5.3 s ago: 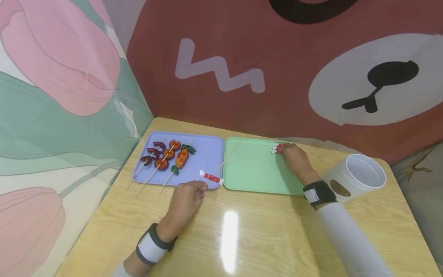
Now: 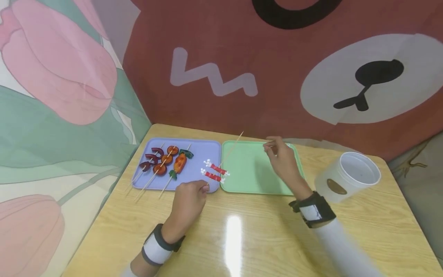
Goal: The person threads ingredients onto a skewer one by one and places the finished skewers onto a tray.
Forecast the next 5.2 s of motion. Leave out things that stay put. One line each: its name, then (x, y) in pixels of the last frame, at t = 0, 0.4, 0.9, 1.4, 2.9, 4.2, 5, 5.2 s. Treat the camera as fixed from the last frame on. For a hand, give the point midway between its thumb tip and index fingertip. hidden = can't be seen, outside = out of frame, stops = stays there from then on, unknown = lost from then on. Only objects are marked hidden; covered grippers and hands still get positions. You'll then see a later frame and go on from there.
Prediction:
red and white toy meat roll: (213, 176) (208, 179) (210, 180) (219, 185) (224, 183) (210, 181) stops
red and white toy meat roll: (217, 168) (213, 171) (214, 172) (224, 177) (229, 175) (214, 173) stops
red and white toy meat roll: (278, 150) (278, 150) (274, 153) (266, 144) (245, 154) (214, 169) (212, 169) (216, 169)
red and white toy meat roll: (279, 147) (279, 147) (279, 147) (279, 147) (279, 147) (279, 147) (277, 144) (270, 139)
left hand: (211, 187) (206, 189) (208, 190) (215, 195) (221, 193) (207, 191) stops
right hand: (266, 146) (284, 151) (281, 154) (268, 145) (247, 154) (284, 144) (280, 143) (273, 138)

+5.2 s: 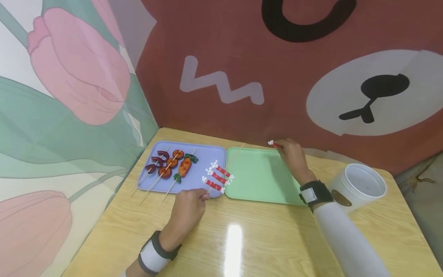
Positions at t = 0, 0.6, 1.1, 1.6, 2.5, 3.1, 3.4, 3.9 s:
wooden skewer: (224, 169) (234, 171) (235, 171) (234, 171) (233, 171) (233, 170) (233, 167) (214, 169)
red and white toy meat roll: (214, 185) (221, 188) (222, 189) (222, 188) (221, 187) (223, 184) (224, 182) (210, 179)
red and white toy meat roll: (219, 178) (227, 182) (227, 183) (227, 181) (227, 181) (229, 177) (229, 175) (213, 171)
red and white toy meat roll: (222, 171) (231, 175) (232, 176) (233, 175) (231, 175) (232, 170) (233, 168) (215, 165)
red and white toy meat roll: (276, 145) (259, 144) (257, 146) (258, 145) (254, 146) (244, 152) (238, 155) (219, 155)
left hand: (211, 196) (217, 199) (218, 200) (218, 199) (217, 198) (219, 195) (220, 194) (208, 194)
right hand: (278, 146) (261, 146) (259, 148) (260, 147) (256, 148) (246, 155) (240, 158) (250, 158)

